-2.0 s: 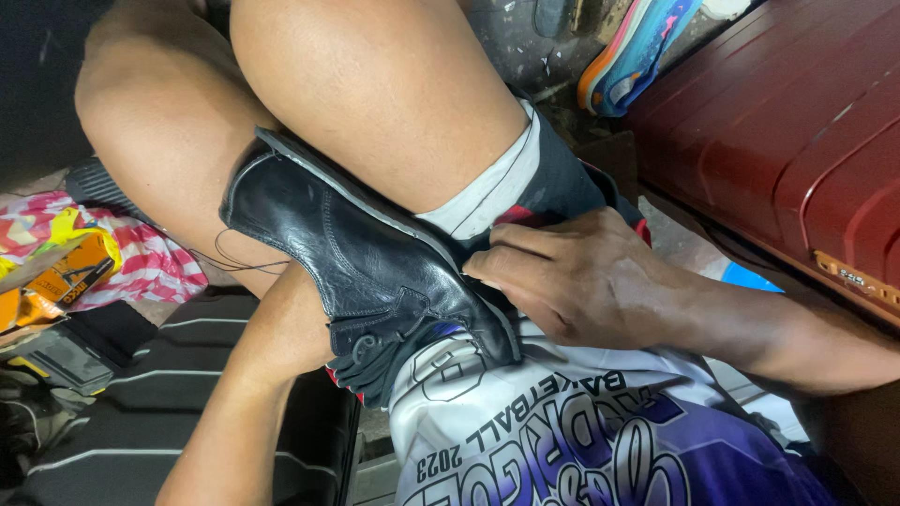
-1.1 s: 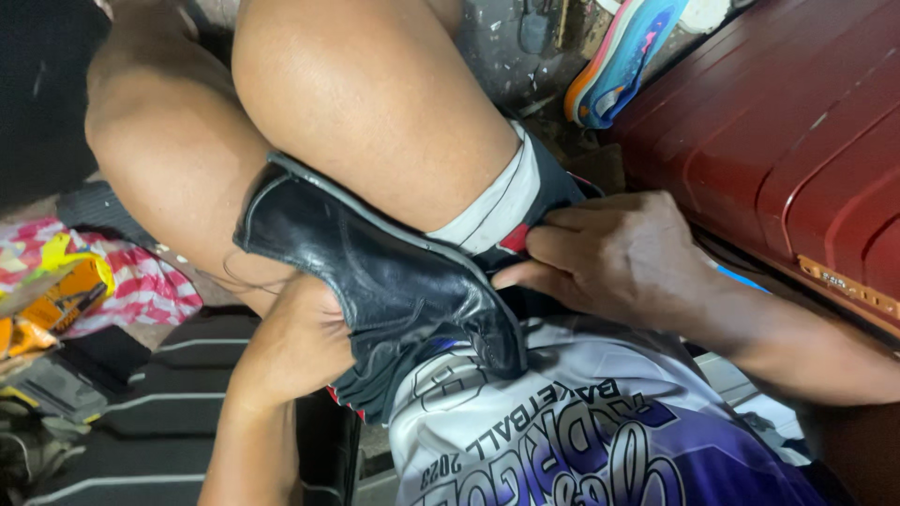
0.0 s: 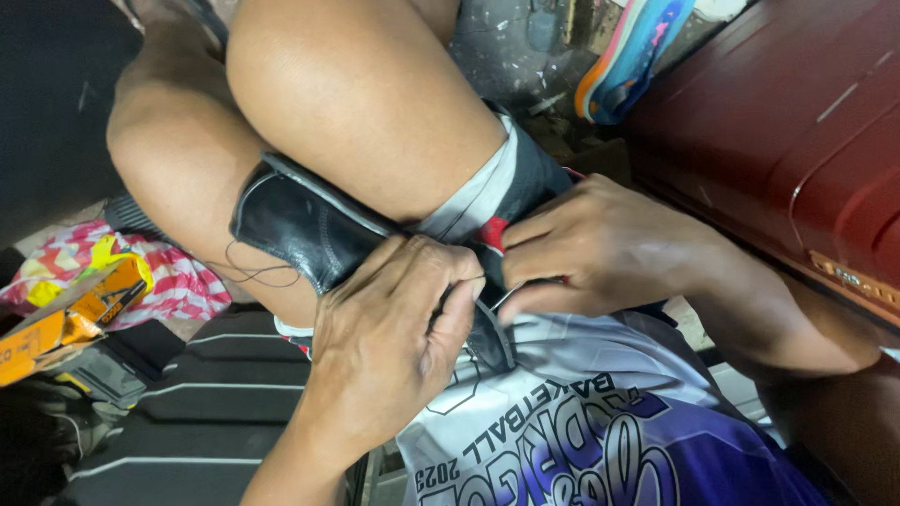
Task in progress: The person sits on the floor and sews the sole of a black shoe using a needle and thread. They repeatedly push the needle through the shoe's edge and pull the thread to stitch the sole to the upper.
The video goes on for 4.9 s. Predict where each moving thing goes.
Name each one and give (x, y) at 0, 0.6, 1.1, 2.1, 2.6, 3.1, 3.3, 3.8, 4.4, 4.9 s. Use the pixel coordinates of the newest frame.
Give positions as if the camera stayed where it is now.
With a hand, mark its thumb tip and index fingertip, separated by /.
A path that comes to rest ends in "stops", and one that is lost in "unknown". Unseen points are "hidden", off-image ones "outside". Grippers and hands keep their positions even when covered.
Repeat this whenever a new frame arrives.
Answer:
black leather shoe: (352, 253) (365, 252) (339, 263) (338, 258) (371, 275) (364, 273) (357, 275) (370, 283) (366, 277) (367, 273)
stitching needle (awl): (502, 298) (498, 320) (525, 318) (516, 296) (512, 285) (495, 285) (493, 286) hidden hidden hidden
black thread: (256, 270) (402, 334) (430, 336) (459, 312) (244, 273) (223, 278) (219, 278) (235, 280) (480, 292) (487, 281)
left hand: (475, 283)/(469, 264) (360, 335)/(371, 285) (474, 363)/(454, 254) (442, 336)/(431, 263) (379, 323)/(376, 282) (161, 281)/(148, 335) (194, 279)/(195, 291) (373, 331)/(366, 274) (382, 322)/(372, 290) (378, 341)/(372, 293)
right hand: (514, 326)/(539, 284) (473, 319)/(476, 310) (502, 348)/(488, 328) (501, 307)/(460, 258) (468, 351)/(444, 247) (449, 345)/(425, 260) (451, 350)/(423, 259) (548, 342)/(496, 211) (516, 294)/(535, 277) (508, 288)/(515, 273)

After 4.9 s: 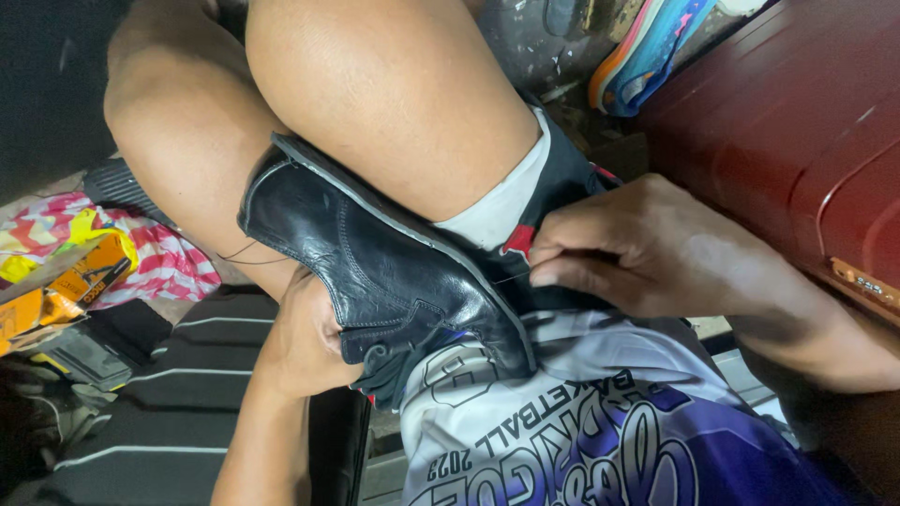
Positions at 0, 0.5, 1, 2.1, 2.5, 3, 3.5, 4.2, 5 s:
black leather shoe: (382, 264) (386, 270) (381, 273) (372, 291) (377, 282) (387, 280) (394, 259) stops
stitching needle (awl): hidden (585, 184) (530, 215) (454, 342) (454, 327) (472, 289) hidden hidden hidden
black thread: (509, 278) (253, 254) (244, 264) (495, 210) (488, 207) (478, 221) (254, 260) (260, 256) (263, 263)
left hand: (392, 335)/(387, 285) (399, 327)/(376, 245) (401, 323)/(388, 258) (378, 315)/(363, 272) (383, 326)/(369, 280) (409, 318)/(392, 267) (429, 311)/(429, 270) (430, 318)/(415, 254) (439, 306)/(428, 283)
right hand: (535, 286)/(540, 271) (574, 224)/(566, 253) (484, 254)/(520, 272) (524, 335)/(470, 329) (522, 330)/(469, 314) (546, 312)/(485, 280) (527, 294)/(476, 269) (516, 289)/(496, 280) (541, 290)/(489, 266)

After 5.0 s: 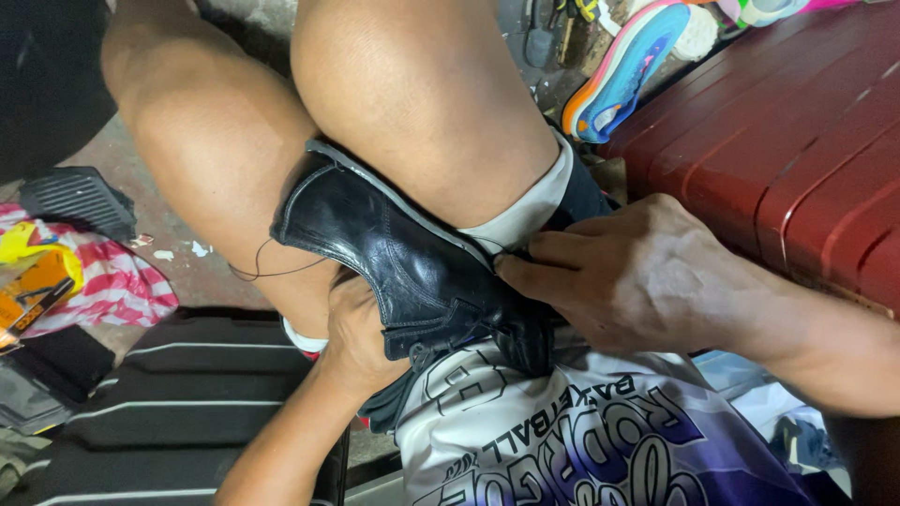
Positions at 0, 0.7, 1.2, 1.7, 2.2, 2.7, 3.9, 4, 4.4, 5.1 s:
black leather shoe: (408, 264) (406, 258) (408, 257) (414, 266) (432, 275) (431, 271) (414, 276) (410, 267) (403, 268) (413, 265)
stitching needle (awl): hidden hidden hidden hidden (574, 259) (584, 257) (510, 278) (505, 273) (495, 276) hidden
black thread: (267, 264) (264, 263) (266, 257) (257, 258) (323, 279) (258, 244) (272, 275) stops
left hand: (449, 309)/(439, 286) (440, 310)/(438, 284) (437, 309)/(435, 285) (397, 306)/(392, 285) (284, 279)/(268, 267) (384, 304)/(385, 285) (426, 310)/(427, 271) (425, 313)/(419, 268) (423, 321)/(410, 254) (428, 318)/(436, 286)
right hand: (558, 290)/(509, 266) (531, 281)/(505, 267) (525, 279)/(526, 274) (527, 278)/(521, 272) (541, 276)/(527, 268) (556, 277)/(525, 263) (549, 280)/(521, 270) (544, 282)/(517, 270) (575, 302)/(515, 265) (533, 273)/(607, 245)

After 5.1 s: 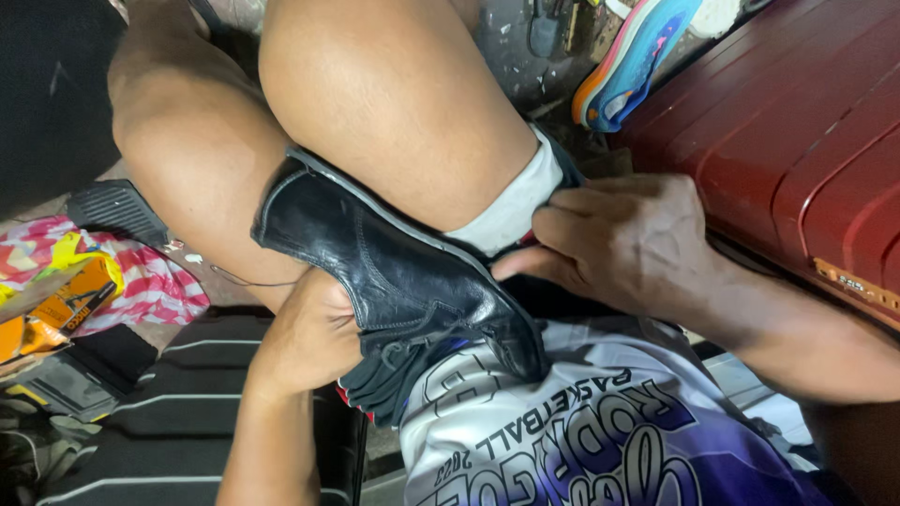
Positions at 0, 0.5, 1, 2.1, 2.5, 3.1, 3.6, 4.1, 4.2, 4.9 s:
black leather shoe: (394, 270) (388, 276) (374, 255) (368, 279) (362, 258) (369, 271) (380, 286) (376, 278) (371, 277) (362, 276)
stitching needle (awl): hidden hidden hidden (592, 314) (576, 306) (554, 296) (536, 287) (515, 285) (510, 283) (504, 283)
black thread: (253, 281) (276, 284) (486, 282) (519, 345) (432, 331) (482, 365) (487, 301) (339, 271) (342, 270) (189, 217)
left hand: (409, 321)/(416, 290) (281, 306)/(279, 289) (500, 280)/(498, 262) (419, 350)/(437, 313) (502, 384)/(457, 246) (505, 368)/(430, 196) (242, 333)/(256, 334) (371, 316)/(367, 309) (370, 314)/(360, 309) (293, 319)/(277, 348)
right hand: (508, 276)/(583, 246) (541, 287)/(618, 251) (524, 321)/(558, 274) (569, 350)/(570, 350) (477, 337)/(472, 316) (568, 260)/(541, 211) (538, 304)/(478, 261) (468, 362)/(440, 265) (467, 361)/(439, 265) (455, 351)/(428, 266)

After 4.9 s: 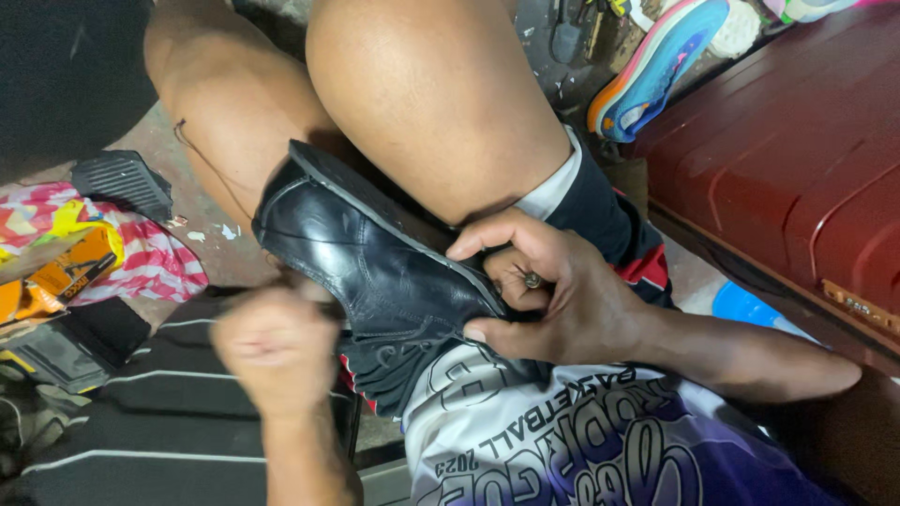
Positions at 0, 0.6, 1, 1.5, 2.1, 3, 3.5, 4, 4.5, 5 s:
black leather shoe: (391, 261) (395, 262) (395, 280) (396, 276) (405, 276) (392, 284) (386, 286) (385, 294) (380, 291) (394, 277)
stitching needle (awl): (530, 278) (534, 276) (540, 254) (549, 224) (670, 171) (545, 213) (588, 239) (485, 335) (475, 334) (479, 299)
black thread: (225, 190) (335, 219) (326, 239) (377, 216) (511, 188) (452, 168) (457, 160) (381, 210) (379, 209) hidden
left hand: (311, 302)/(293, 329) (384, 309)/(381, 280) (390, 323)/(386, 285) (405, 320)/(393, 282) (414, 334)/(411, 291) (398, 332)/(373, 268) (386, 335)/(368, 263) (373, 322)/(351, 267) (358, 305)/(345, 265) (380, 321)/(359, 263)
right hand: (477, 341)/(456, 256) (483, 346)/(453, 242) (568, 332)/(518, 203) (513, 257)/(520, 258) (632, 217)/(635, 238) (507, 247)/(540, 263) (546, 228)/(540, 234) (549, 327)/(507, 325) (534, 333)/(491, 320) (574, 325)/(494, 282)

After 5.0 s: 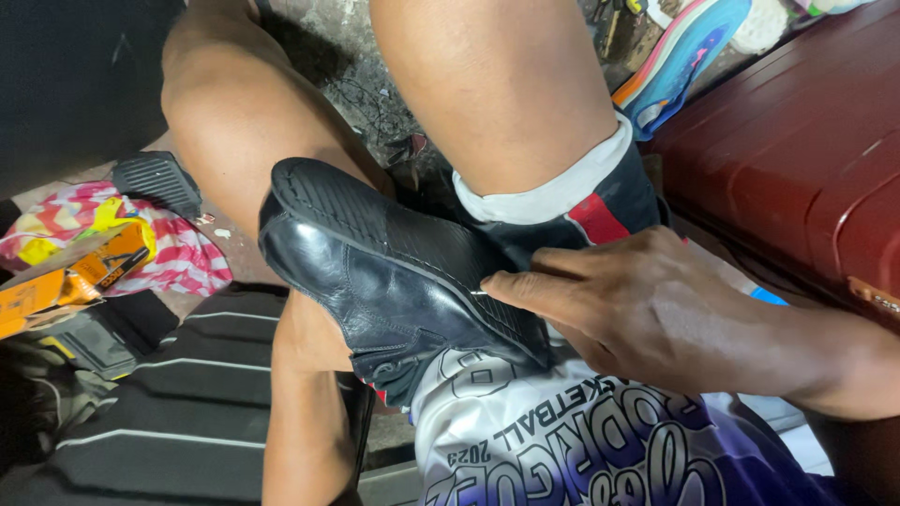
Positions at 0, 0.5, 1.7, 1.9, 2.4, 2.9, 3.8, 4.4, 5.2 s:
stitching needle (awl): (480, 292) (481, 267) hidden hidden hidden (477, 271) (480, 270) (479, 267) hidden
black thread: hidden hidden hidden hidden (305, 266) (282, 274) (283, 258) (286, 255) (293, 261)
left hand: (385, 314)/(364, 256) (427, 298)/(407, 242) (426, 301)/(427, 263) (432, 307)/(431, 273) (241, 269)/(247, 270) (383, 326)/(402, 289) (413, 294)/(421, 282) (422, 311)/(406, 259) (412, 286)/(425, 277)
right hand: (577, 320)/(495, 275) (538, 275)/(493, 254) (500, 287)/(494, 285) (521, 281)/(509, 272) (516, 268)/(496, 260) (514, 276)/(491, 268) (512, 278)/(497, 266) (520, 290)/(491, 261) (520, 268)/(607, 251)

